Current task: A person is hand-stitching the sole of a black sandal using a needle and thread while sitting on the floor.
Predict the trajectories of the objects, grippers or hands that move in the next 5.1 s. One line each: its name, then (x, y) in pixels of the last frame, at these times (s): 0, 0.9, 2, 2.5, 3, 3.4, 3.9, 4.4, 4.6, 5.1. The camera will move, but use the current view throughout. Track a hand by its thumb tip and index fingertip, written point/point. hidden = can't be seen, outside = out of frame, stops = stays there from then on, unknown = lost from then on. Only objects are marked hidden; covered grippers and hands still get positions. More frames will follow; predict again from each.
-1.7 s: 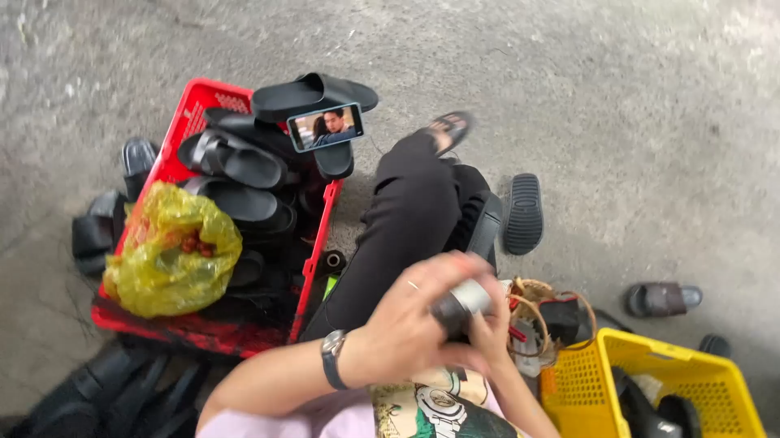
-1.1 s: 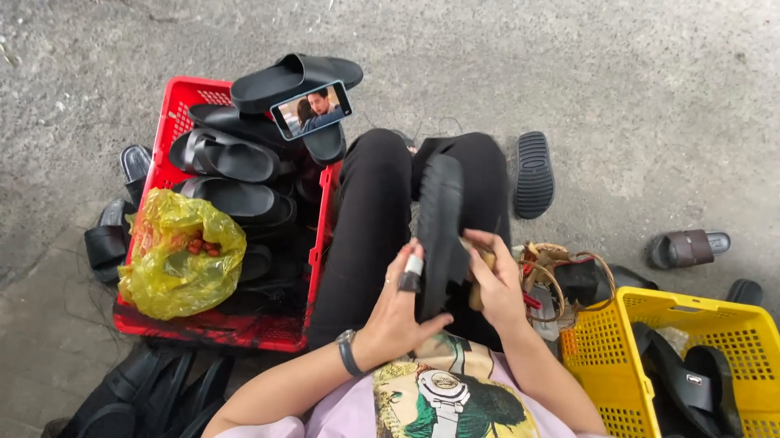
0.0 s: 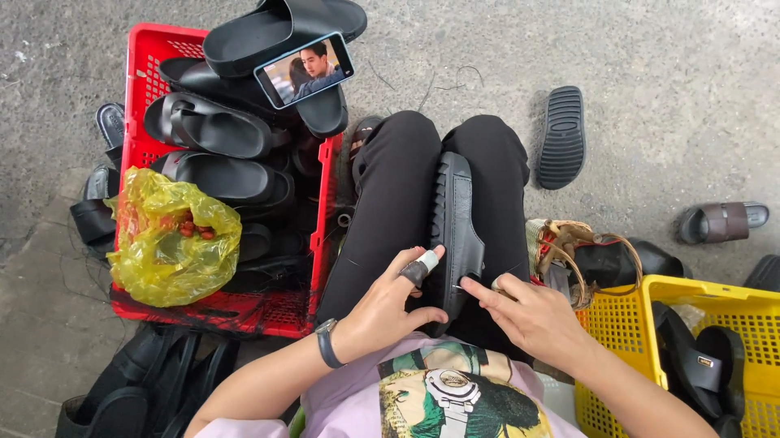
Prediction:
black slide sandal: (456, 241) (448, 238) (439, 238) (436, 235) (443, 238) stops
wooden-handled stitching awl: (490, 293) (477, 293) (463, 289) (480, 304) (486, 317) (490, 327) (480, 289) (477, 288) (478, 292) (471, 289)
black thread: hidden hidden (397, 295) (360, 300) (502, 287) (424, 294) (400, 240) hidden hidden hidden
left hand: (443, 320)/(441, 250) (438, 311)/(437, 256) (422, 314)/(419, 281) (435, 316)/(442, 306) (447, 324)/(430, 317) (425, 289)/(409, 312) (374, 185)/(361, 210) (433, 307)/(433, 251) (433, 311)/(434, 253) (442, 311)/(440, 255)
right hand: (491, 307)/(467, 281) (468, 308)/(454, 282) (463, 308)/(449, 284) (485, 315)/(477, 298) (738, 255)/(731, 255) (482, 334)/(467, 308) (478, 310)/(462, 279) (486, 304)/(453, 279) (490, 310)/(455, 281) (475, 308)/(467, 285)

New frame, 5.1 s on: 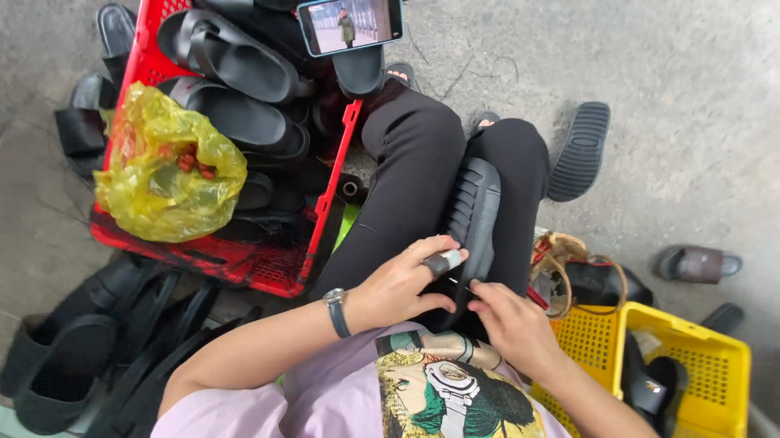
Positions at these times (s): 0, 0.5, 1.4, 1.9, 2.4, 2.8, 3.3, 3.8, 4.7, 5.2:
wooden-handled stitching awl: (480, 290) (502, 298) (487, 301) (482, 299) (509, 293) (499, 311) (490, 284) (467, 286) (507, 318) (518, 286)
black thread: hidden hidden hidden (382, 275) (473, 290) (458, 243) hidden hidden (369, 273) (369, 267)
left hand: (452, 309)/(462, 254) (453, 311)/(462, 252) (435, 296)/(439, 280) (454, 314)/(455, 306) (444, 305)/(428, 302) (460, 178)/(480, 208) (440, 299)/(454, 238) (443, 303)/(453, 244) (454, 310)/(464, 304) (450, 303)/(443, 304)
right hand: (479, 309)/(477, 285) (509, 315)/(477, 281) (494, 317)/(469, 286) (490, 313)/(482, 296) (484, 323)/(505, 259) (483, 309)/(470, 297) (494, 299)/(471, 272) (460, 296)/(465, 282) (516, 336)/(498, 314) (550, 314)/(542, 289)

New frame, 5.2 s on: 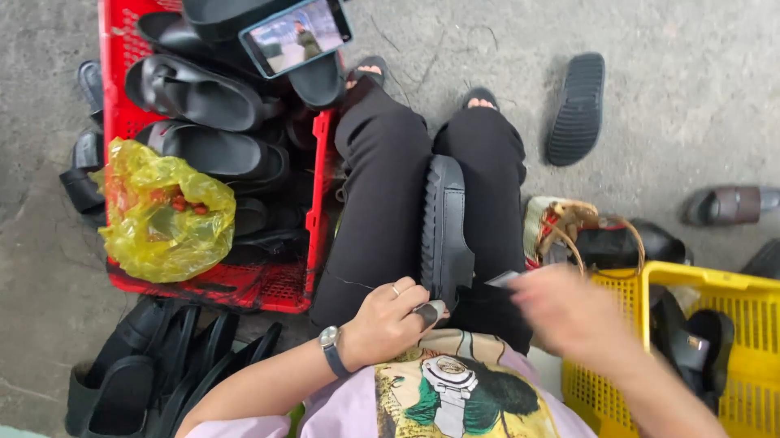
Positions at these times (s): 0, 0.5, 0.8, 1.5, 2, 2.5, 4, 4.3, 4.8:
black slide sandal: (446, 237) (448, 249) (445, 246) (445, 246) (445, 246) (445, 246) (435, 250) (447, 249) (447, 253)
wooden-handled stitching awl: (512, 281) (497, 308) (487, 327) (618, 274) (497, 326) (480, 282) (474, 287) (466, 286) (463, 292)
black thread: (357, 283) (498, 280) (436, 295) (492, 296) (420, 271) (406, 263) hidden hidden (417, 283)
left hand: (438, 311)/(431, 312) (436, 319)/(422, 282) (410, 278)/(430, 294) (418, 274)/(415, 303) (414, 230)/(438, 242) (369, 240)/(383, 194) (403, 288)/(404, 256) (440, 315)/(430, 245) (425, 299)/(427, 277)
right hand: (548, 306)/(536, 281) (648, 261)/(645, 239) (482, 330)/(472, 299) (611, 297)/(617, 254) (476, 317)/(463, 306) (485, 299)/(459, 274) (469, 305)/(453, 277) (468, 303)/(457, 277) (462, 304)/(463, 281)

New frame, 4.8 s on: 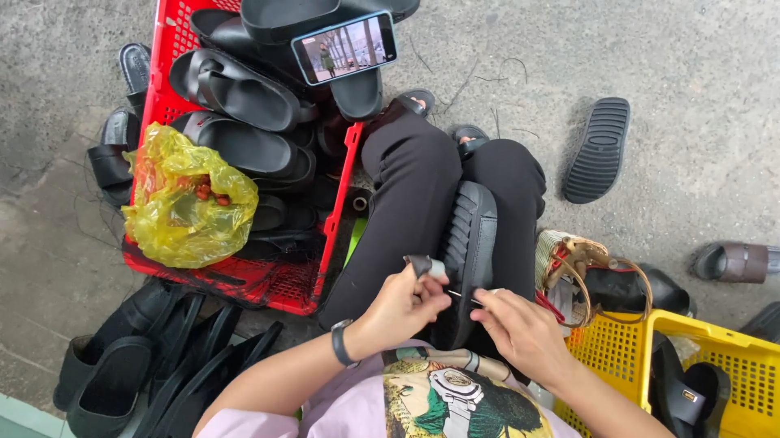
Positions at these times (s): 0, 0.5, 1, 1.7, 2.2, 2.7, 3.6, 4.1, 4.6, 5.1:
black slide sandal: (468, 263) (472, 245) (467, 244) (470, 254) (470, 254) (462, 257) (460, 257) (466, 255) (464, 257) (460, 266)
wooden-handled stitching awl: (481, 303) (507, 306) (490, 308) (524, 333) (497, 286) (479, 293) (504, 316) (522, 299) (561, 279) (495, 303)
black thread: (436, 290) (381, 279) (376, 278) (458, 293) (436, 265) (409, 272) (368, 283) (367, 275) (513, 290) (468, 302)
left hand: (443, 306)/(446, 285) (463, 311)/(463, 312) (455, 320)/(467, 311) (446, 244)/(465, 246) (413, 248)/(430, 198) (450, 309)/(455, 241) (455, 313)/(464, 303) (456, 313)/(439, 314) (456, 320)/(439, 316) (442, 302)/(444, 315)
right hand: (479, 315)/(483, 292) (511, 322)/(506, 306) (505, 318)/(498, 305) (499, 327)/(488, 315) (499, 303)/(476, 275) (483, 304)/(471, 279) (514, 331)/(497, 310) (544, 316)/(541, 300) (561, 302)/(561, 289) (487, 334)/(499, 275)

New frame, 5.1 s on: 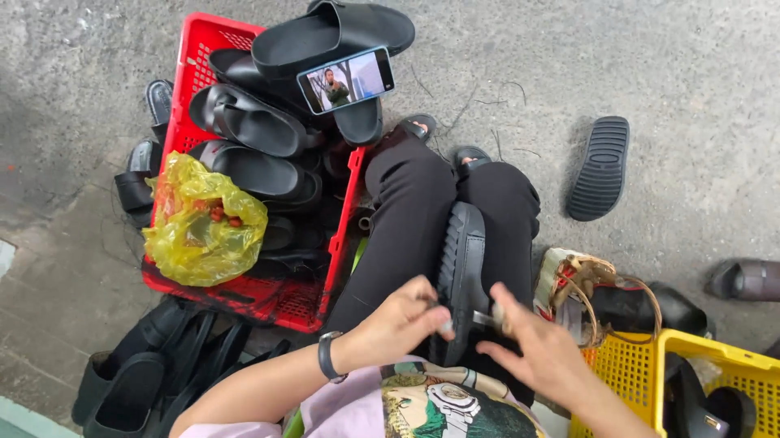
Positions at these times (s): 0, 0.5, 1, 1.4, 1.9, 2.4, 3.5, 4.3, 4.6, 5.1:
wooden-handled stitching awl: (497, 320) (512, 331) (498, 302) (475, 302) (492, 310) (499, 321) (510, 318) (500, 297) (475, 296) (487, 295)
black thread: (469, 319) (438, 270) (441, 283) (443, 292) (446, 302) (380, 293) (440, 254) hidden hidden (440, 286)
left hand: (442, 319)/(444, 332) (428, 207)/(435, 227) (451, 326)/(456, 250) (454, 328)/(459, 255) (446, 313)/(448, 294) (456, 338)/(455, 334) (418, 167)/(439, 198) (450, 315)/(456, 246) (452, 317)/(454, 249) (440, 297)/(443, 284)
right hand: (490, 352)/(501, 292) (493, 328)/(482, 308) (505, 323)/(476, 293) (480, 320)/(473, 299) (489, 328)/(482, 304) (507, 343)/(496, 325) (492, 312)/(483, 296) (507, 318)/(477, 284) (479, 311)/(471, 289) (483, 317)/(480, 290)

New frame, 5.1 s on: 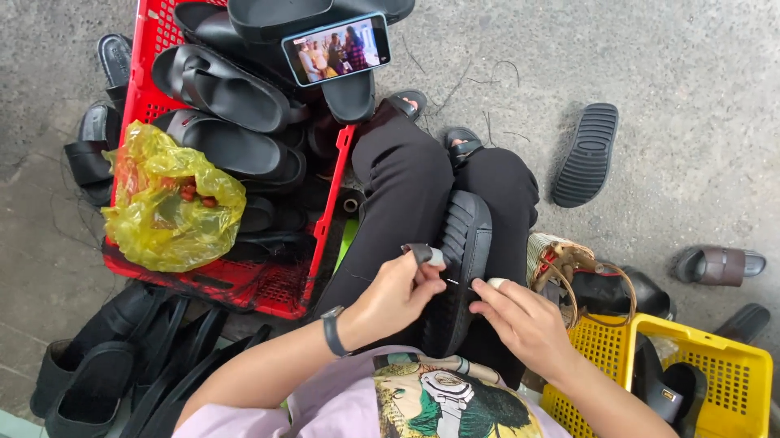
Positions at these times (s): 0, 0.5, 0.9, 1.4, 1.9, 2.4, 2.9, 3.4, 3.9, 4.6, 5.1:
wooden-handled stitching awl: (485, 287) (513, 317) (673, 291) (523, 326) (502, 278) (480, 282) (482, 284) (500, 305) (528, 287) (497, 291) (501, 272)
black thread: (439, 279) (376, 276) (508, 282) (464, 265) (440, 255) (439, 268) (439, 280) (368, 273) (502, 275) (440, 234) hidden
left hand: (438, 290)/(441, 277) (461, 307)/(459, 306) (452, 324)/(435, 297) (476, 202)/(503, 216) (386, 193)/(403, 163) (446, 300)/(452, 239) (436, 297)/(443, 276) (457, 309)/(462, 308) (460, 311)/(432, 271) (425, 147)/(425, 160) (449, 293)/(458, 233)
right hand: (479, 309)/(478, 283) (524, 332)/(500, 308) (671, 286)/(658, 267) (495, 319)/(484, 308) (502, 296)/(479, 270) (487, 299)/(467, 271) (475, 303)/(477, 280) (507, 325)/(497, 306) (522, 308)/(533, 296) (489, 301)/(483, 275) (503, 290)/(477, 265)

